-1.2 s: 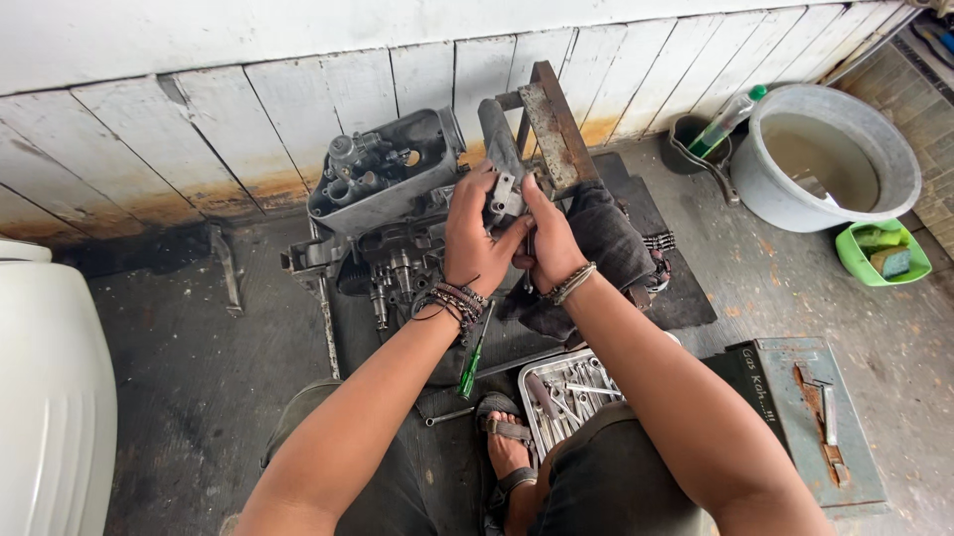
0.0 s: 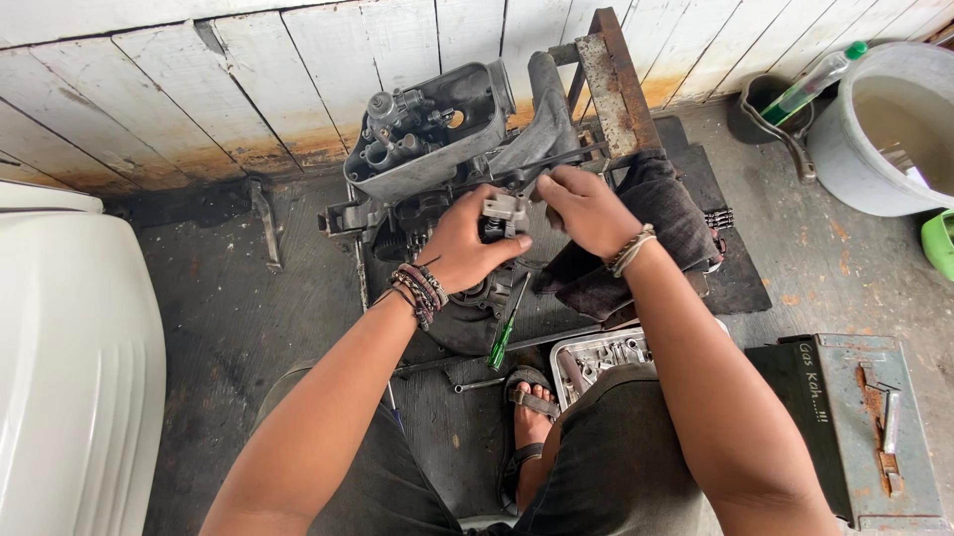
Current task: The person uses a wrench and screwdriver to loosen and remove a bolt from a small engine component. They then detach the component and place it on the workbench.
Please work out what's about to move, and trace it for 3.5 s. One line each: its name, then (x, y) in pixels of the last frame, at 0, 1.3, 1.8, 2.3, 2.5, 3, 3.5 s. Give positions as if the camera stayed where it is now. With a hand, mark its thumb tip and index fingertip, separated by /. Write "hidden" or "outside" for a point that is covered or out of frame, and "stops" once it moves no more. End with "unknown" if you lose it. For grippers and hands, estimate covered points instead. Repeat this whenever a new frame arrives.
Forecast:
small silver wrench: (532, 185) (518, 198) (523, 201) (520, 190) (516, 193) (513, 193) (520, 199)
left hand: (532, 240)/(517, 201) (508, 240)/(504, 206) (510, 245)/(508, 207) (502, 238)/(498, 203) (503, 231)/(491, 198) (502, 231)/(488, 200) (500, 245)/(505, 211)
right hand: (542, 176)/(544, 206) (532, 207)/(525, 205) (536, 201)/(521, 198) (537, 195)/(521, 185) (539, 200)/(522, 187) (534, 200)/(518, 193) (529, 194)/(514, 192)

